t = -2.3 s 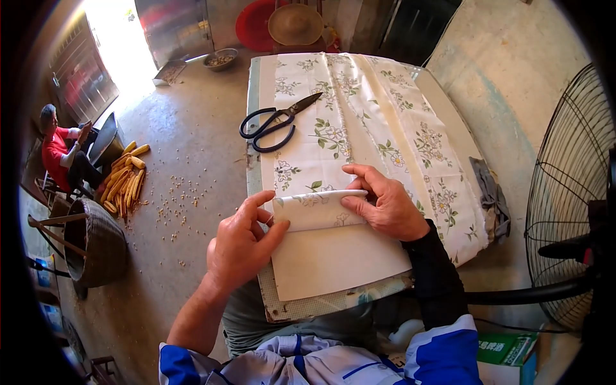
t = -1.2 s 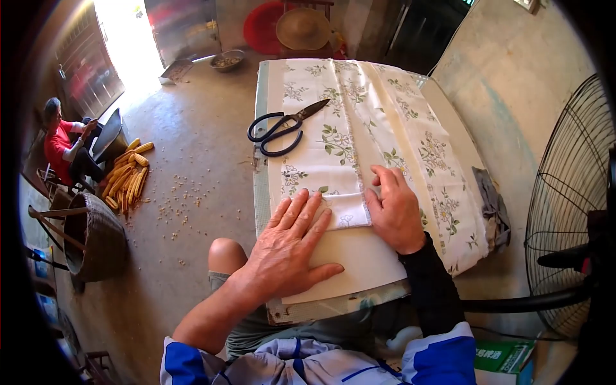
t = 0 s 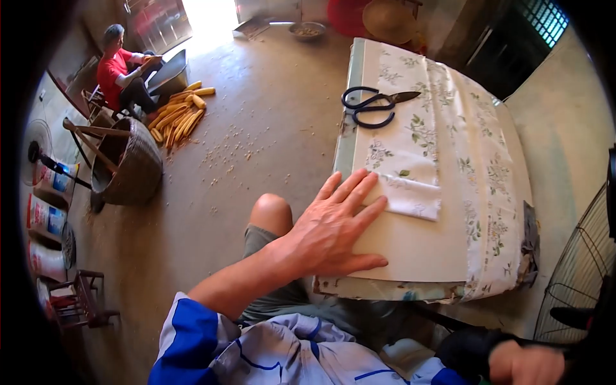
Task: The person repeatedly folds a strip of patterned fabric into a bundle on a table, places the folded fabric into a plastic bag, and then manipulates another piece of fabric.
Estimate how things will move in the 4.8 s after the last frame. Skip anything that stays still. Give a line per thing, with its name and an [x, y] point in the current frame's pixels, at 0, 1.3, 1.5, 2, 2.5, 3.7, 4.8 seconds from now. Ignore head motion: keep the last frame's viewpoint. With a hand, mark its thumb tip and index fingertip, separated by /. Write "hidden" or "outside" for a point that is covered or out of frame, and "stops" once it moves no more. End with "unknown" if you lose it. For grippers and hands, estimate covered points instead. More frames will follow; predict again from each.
white floral fabric strip: [406, 142] [405, 146] [402, 145] [407, 143] [412, 141] [417, 153] [410, 154]

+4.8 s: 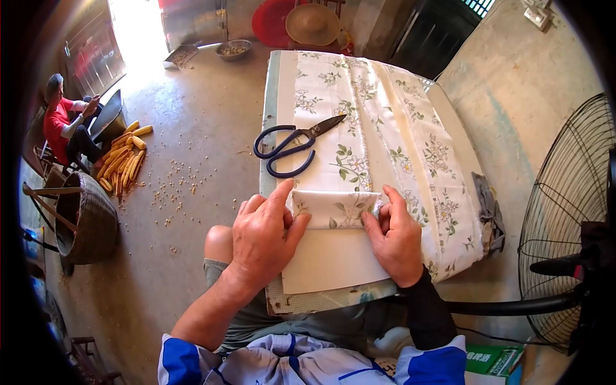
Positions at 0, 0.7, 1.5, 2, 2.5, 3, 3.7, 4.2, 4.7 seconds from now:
white floral fabric strip: [329, 159] [333, 155] [334, 154] [334, 150] [335, 146] [334, 139] [338, 145] [338, 170] [335, 191]
black scissors: [303, 138] [303, 138] [303, 138] [303, 138] [316, 132] [306, 73] stops
left hand: [299, 218]/[290, 183] [304, 219]/[298, 216] [362, 261]/[362, 219] [339, 261]/[318, 200] [307, 166]/[306, 136] [306, 87]/[303, 76] [318, 231]/[330, 203] [325, 304]/[330, 265] [316, 300]/[324, 262]
right hand: [365, 217]/[385, 188] [323, 247]/[344, 196] [330, 254]/[351, 198] [326, 256]/[352, 197] [325, 256]/[353, 198] [325, 256]/[352, 201] [325, 255]/[354, 200] [335, 308]/[355, 252] [363, 293]/[371, 257]

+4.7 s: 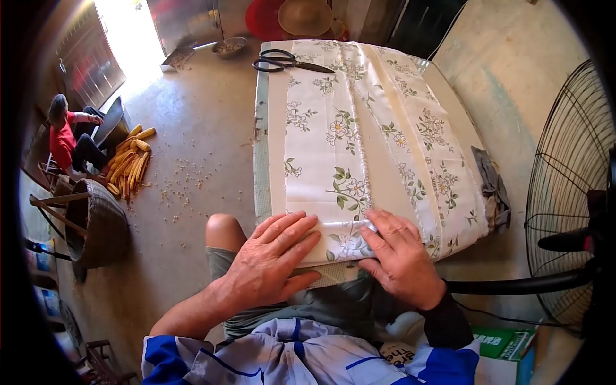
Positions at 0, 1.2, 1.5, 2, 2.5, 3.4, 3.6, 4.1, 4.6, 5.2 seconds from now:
white floral fabric strip: [324, 166] [323, 158] [323, 152] [323, 148] [321, 145] [326, 139] [325, 142] [324, 144] [324, 164] [324, 163]
left hand: [312, 276]/[317, 236] [285, 238]/[292, 221] [290, 223]/[287, 195] [291, 217]/[286, 184] [333, 249]/[334, 203] [347, 264]/[342, 202] [347, 272]/[341, 202] [320, 272]/[312, 208] [311, 273]/[313, 239] [311, 266]/[311, 239]
right hand: [360, 268]/[365, 230] [373, 233]/[375, 207] [368, 225]/[386, 190] [364, 216]/[389, 183] [362, 214]/[382, 185] [323, 264]/[345, 194] [333, 261]/[357, 193] [332, 263]/[358, 197] [358, 287]/[360, 239] [377, 258]/[370, 230]

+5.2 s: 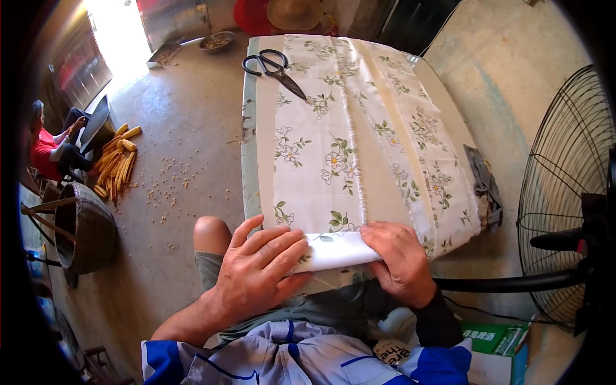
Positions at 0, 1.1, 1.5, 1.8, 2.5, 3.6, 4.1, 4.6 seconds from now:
white floral fabric strip: [317, 166] [315, 150] [313, 148] [317, 144] [319, 145] [312, 153] [317, 164] [316, 163]
left hand: [306, 272]/[305, 246] [285, 224]/[274, 188] [289, 223]/[287, 217] [287, 225]/[284, 222] [328, 251]/[328, 222] [321, 283]/[307, 232] [310, 282]/[307, 245] [289, 266]/[300, 247]
right hand: [371, 262]/[365, 235] [357, 224]/[380, 193] [355, 223]/[374, 193] [275, 283]/[293, 205] [319, 271]/[344, 202] [330, 278]/[343, 229] [354, 270]/[350, 247] [369, 261]/[362, 236]

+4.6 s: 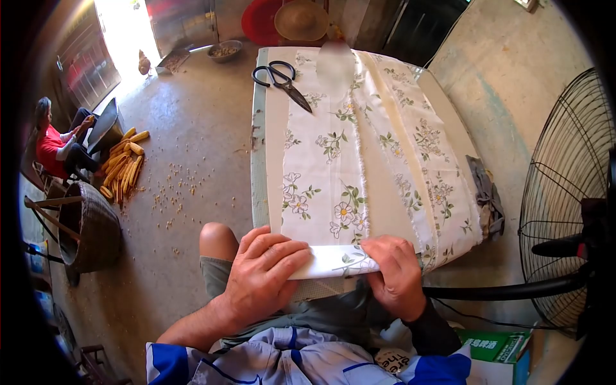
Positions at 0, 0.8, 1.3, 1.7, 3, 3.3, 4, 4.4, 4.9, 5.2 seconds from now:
white floral fabric strip: [323, 173] [323, 166] [321, 164] [326, 160] [322, 161] [322, 167] [322, 180] [321, 167] stops
left hand: [295, 271]/[307, 253] [297, 239]/[287, 197] [300, 238]/[298, 225] [298, 238]/[297, 228] [321, 276]/[301, 213] [314, 279]/[302, 229] [298, 278]/[301, 244] [290, 255]/[294, 228] [292, 236]/[281, 196] [294, 233]/[289, 203]
right hand: [372, 268]/[366, 244] [361, 242]/[387, 207] [358, 238]/[381, 203] [282, 293]/[306, 218] [319, 283]/[349, 219] [330, 283]/[348, 231] [366, 273]/[360, 243] [365, 251]/[376, 218] [360, 239]/[385, 206] [358, 235]/[381, 205]

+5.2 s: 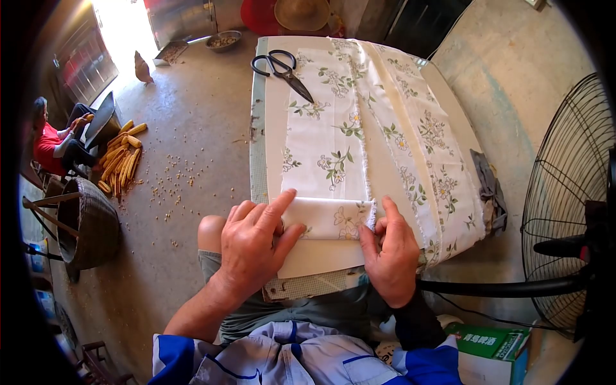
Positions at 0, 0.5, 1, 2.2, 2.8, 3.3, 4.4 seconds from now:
white floral fabric strip: [324, 156] [327, 150] [328, 150] [325, 153] [329, 152] [325, 175] [326, 161]
left hand: [295, 228]/[290, 197] [296, 229]/[290, 225] [295, 232]/[291, 227] [322, 285]/[310, 205] [321, 288]/[312, 205] [315, 287]/[311, 244] [295, 233]/[283, 187]
right hand: [361, 230]/[385, 199] [280, 279]/[305, 209] [325, 286]/[355, 208] [310, 302]/[330, 212] [326, 276]/[354, 207] [362, 272]/[358, 246] [365, 237]/[392, 199]

